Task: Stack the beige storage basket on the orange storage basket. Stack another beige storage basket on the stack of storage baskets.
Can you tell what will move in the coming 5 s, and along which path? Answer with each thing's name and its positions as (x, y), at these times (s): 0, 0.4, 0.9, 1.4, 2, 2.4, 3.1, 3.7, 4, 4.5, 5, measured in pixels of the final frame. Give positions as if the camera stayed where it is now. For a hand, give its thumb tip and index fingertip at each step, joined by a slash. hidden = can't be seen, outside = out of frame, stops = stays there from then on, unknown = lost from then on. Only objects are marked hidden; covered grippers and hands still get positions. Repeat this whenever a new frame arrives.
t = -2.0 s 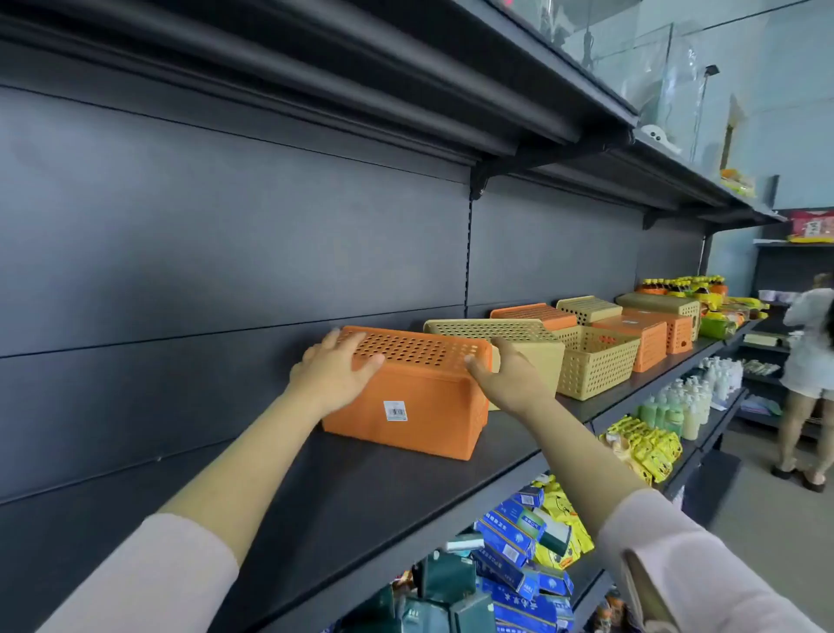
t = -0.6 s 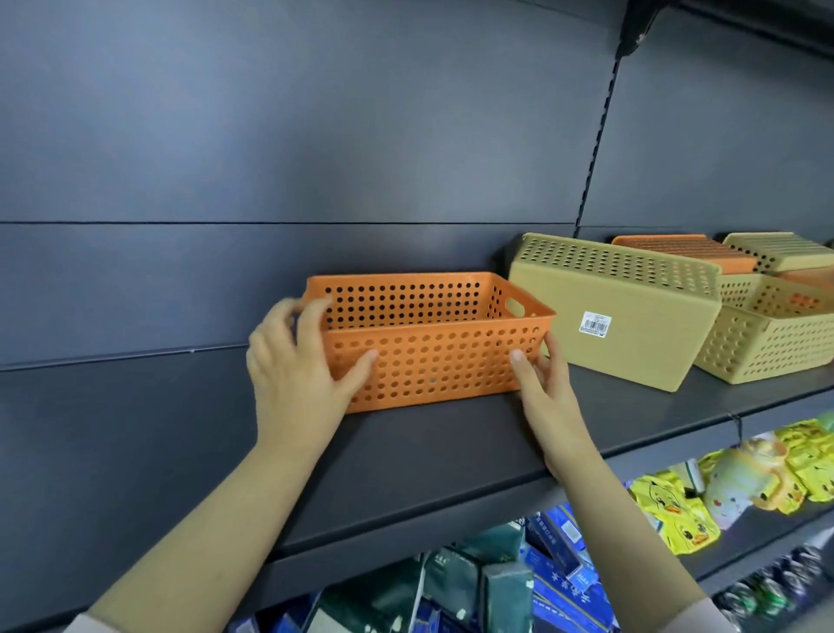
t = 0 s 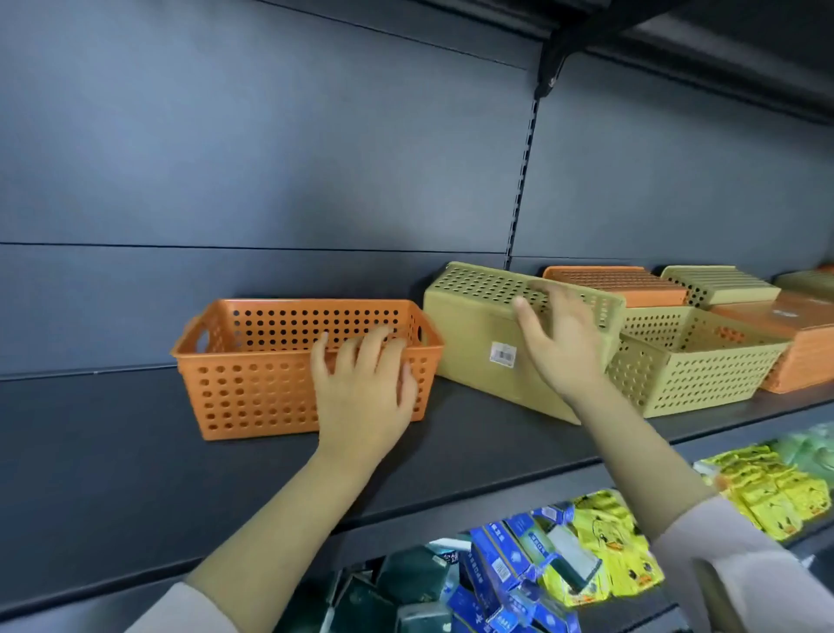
orange perforated storage basket: (302, 365) (313, 367) (317, 377) (317, 377) (317, 377) (301, 385) (394, 389) (508, 374) (527, 367) stops
beige perforated storage basket: (515, 339) (534, 341) (566, 301) (358, 261) (239, 307) (269, 312) (389, 320) (499, 315) (514, 322) stops
beige perforated storage basket: (691, 359) (691, 359) (691, 359) (691, 359) (691, 359) (691, 359) (691, 359) (691, 359) (691, 359) (726, 355) (738, 326)
left hand: (399, 365)/(395, 341) (380, 361)/(360, 337) (376, 363)/(338, 345) (266, 302)/(177, 237) (231, 326)/(170, 260) (246, 344)/(229, 318) (350, 355)/(324, 331) (478, 347)/(445, 328) (536, 353)/(536, 317) (698, 382)/(678, 333) (710, 354)/(695, 320)
right hand: (521, 296)/(531, 285) (540, 283)/(557, 276) (539, 289)/(571, 258) (382, 279)/(414, 231) (315, 320)/(350, 307) (323, 347)/(367, 338) (424, 346)/(463, 343) (531, 335)/(539, 326) (609, 318)/(599, 298) (731, 365)/(712, 349) (783, 338)/(786, 316)

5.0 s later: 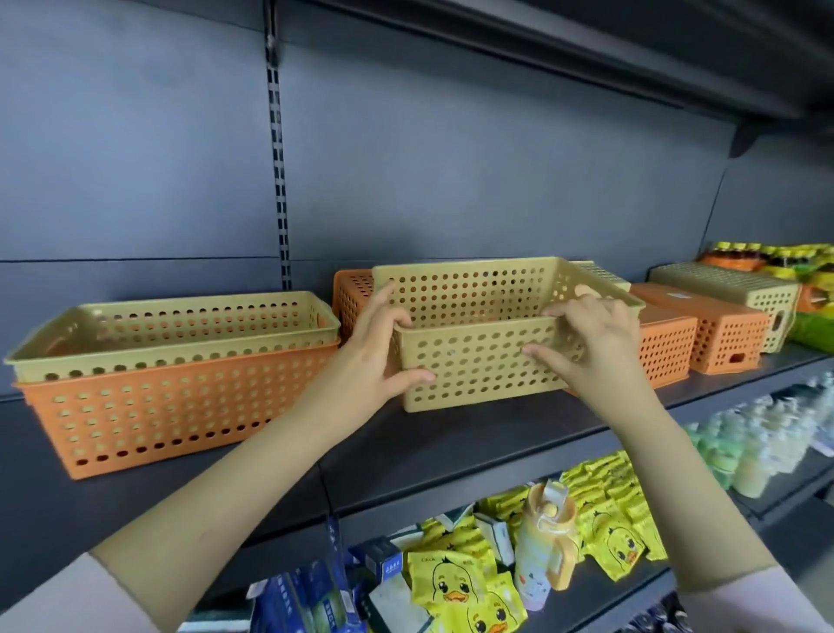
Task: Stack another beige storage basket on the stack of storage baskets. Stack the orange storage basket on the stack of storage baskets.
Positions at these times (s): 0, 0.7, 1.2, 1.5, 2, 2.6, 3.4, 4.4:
beige perforated storage basket: (182, 337) (182, 337) (182, 337) (182, 337) (166, 357) stops
beige perforated storage basket: (495, 333) (251, 251) (224, 311) (219, 320) (200, 317) (171, 321) stops
orange perforated storage basket: (354, 298) (354, 298) (354, 298) (354, 298) (354, 298) (354, 298) (474, 294) (430, 178)
left hand: (433, 374)/(412, 331) (79, 289)/(42, 247) (39, 335)/(26, 302) (18, 351)/(33, 351) (51, 360)/(40, 342) (339, 340)/(323, 305) (405, 315)/(388, 320) (361, 225)/(284, 128)
right hand: (519, 348)/(540, 317) (245, 270)/(267, 243) (198, 317)/(222, 291) (180, 329)/(222, 328) (161, 338)/(209, 321) (415, 291)/(411, 274) (472, 300)/(507, 279) (451, 228)/(509, 202)

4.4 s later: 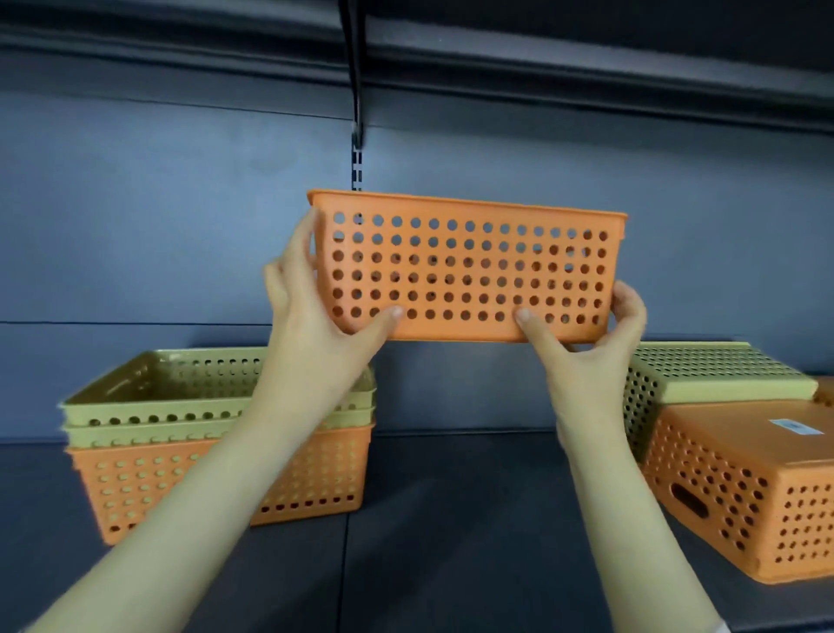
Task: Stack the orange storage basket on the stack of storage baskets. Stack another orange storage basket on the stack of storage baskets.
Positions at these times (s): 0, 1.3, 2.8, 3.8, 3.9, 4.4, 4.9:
orange perforated storage basket: (465, 268) (292, 362) (376, 354) stops
orange perforated storage basket: (745, 480) (745, 480) (794, 488) (791, 458) (798, 438) (779, 311) (610, 256)
left hand: (402, 312)/(322, 213) (133, 403)/(107, 373) (793, 449)/(683, 387) (798, 438)/(655, 372) (806, 427)/(671, 340) (699, 257)/(648, 267) (485, 265)/(457, 216)
right hand: (518, 315)/(603, 280) (295, 408)/(334, 368) (825, 440)/outside outside outside outside (712, 299)/(751, 265)

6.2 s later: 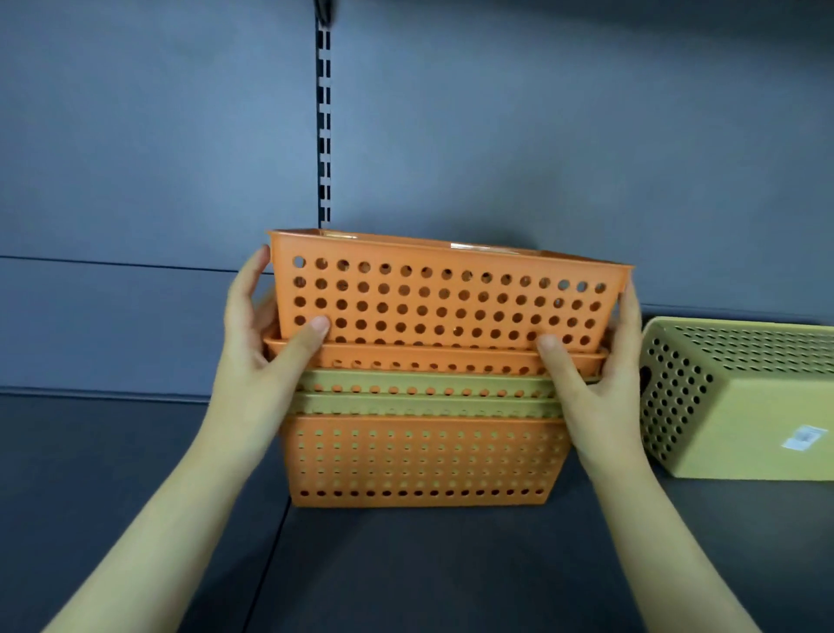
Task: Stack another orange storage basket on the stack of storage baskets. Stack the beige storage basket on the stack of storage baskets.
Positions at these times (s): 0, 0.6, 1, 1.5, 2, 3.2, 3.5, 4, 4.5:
orange perforated storage basket: (443, 292) (436, 309) (431, 320) stops
beige perforated storage basket: (743, 398) (743, 398) (743, 398) (743, 398) (753, 400) (735, 265) (598, 223) (455, 244) (443, 243)
left hand: (325, 317)/(270, 251) (316, 327)/(291, 295) (344, 324)/(314, 274) (792, 381)/(750, 333) (768, 387)/(732, 368) (787, 276)/(778, 203) (576, 237)/(501, 37) (351, 258)/(251, 85) (334, 274)/(251, 131)
right hand: (541, 338)/(622, 274) (545, 359)/(591, 319) (601, 345)/(607, 307) outside outside outside (819, 285)/outside (547, 283)/(690, 158) (518, 287)/(648, 174)

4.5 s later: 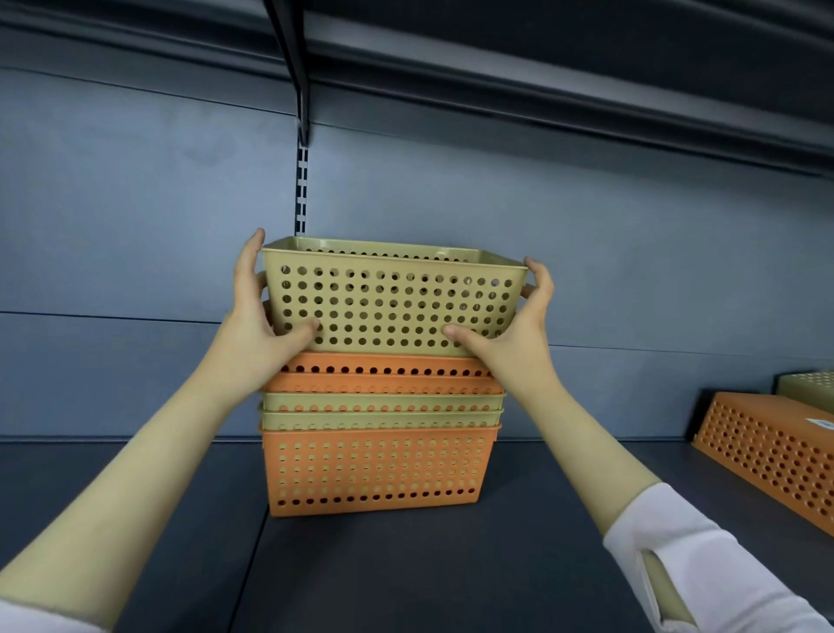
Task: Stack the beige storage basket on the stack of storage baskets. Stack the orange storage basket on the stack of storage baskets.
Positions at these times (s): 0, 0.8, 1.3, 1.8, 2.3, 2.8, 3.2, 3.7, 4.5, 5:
orange perforated storage basket: (378, 470) (384, 475) (448, 472) (426, 454) stops
beige perforated storage basket: (380, 420) (394, 426) (461, 425) (414, 406) stops
beige perforated storage basket: (380, 402) (398, 410) (461, 408) (410, 389) stops
orange perforated storage basket: (383, 384) (400, 390) (462, 390) (410, 370) stops
orange perforated storage basket: (384, 364) (401, 370) (462, 370) (406, 350) stops
beige perforated storage basket: (394, 298) (392, 334) (450, 337) (427, 326) stops
orange perforated storage basket: (771, 450) (771, 450) (771, 450) (771, 450) outside (805, 488) (760, 477) (740, 460) (766, 425) (832, 384)
left hand: (314, 323)/(262, 229) (360, 335)/(331, 345) (443, 335)/(413, 346) (683, 400)/(672, 371) outside (764, 411)/(711, 392) (711, 405)/(658, 394) (692, 401)/(669, 404) (711, 403)/(687, 388) (801, 369)/(764, 332)
right hand: (442, 330)/(517, 259) (427, 346)/(459, 352) (499, 352)/(534, 359) (780, 402)/(769, 384) outside outside outside outside outside outside

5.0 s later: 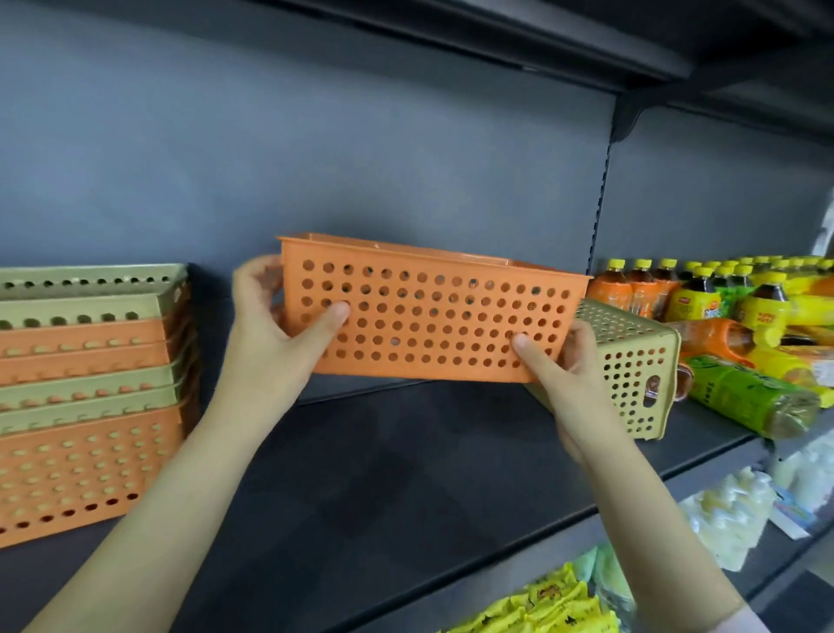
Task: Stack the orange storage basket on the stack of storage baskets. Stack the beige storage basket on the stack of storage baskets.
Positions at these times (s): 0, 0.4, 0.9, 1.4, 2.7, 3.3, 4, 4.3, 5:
orange perforated storage basket: (430, 311) (178, 183) outside outside (42, 274) stops
beige perforated storage basket: (625, 365) (625, 365) (625, 365) (625, 365) (625, 365) (612, 355) (595, 359) (586, 350) (327, 188)
left hand: (338, 299)/(285, 251) outside outside outside (365, 310)/(368, 272) (544, 320)/(515, 306) (526, 322)/(489, 294) (539, 365)/(490, 321) (204, 169)/(131, 65)
right hand: (509, 337)/(537, 306) (296, 240)/(403, 131) (24, 243)/(139, 134) (37, 260)/(109, 172) (512, 313)/(511, 311) (657, 343)/(651, 345) (659, 343)/(670, 322) (656, 361)/(659, 322) (411, 223)/(478, 153)

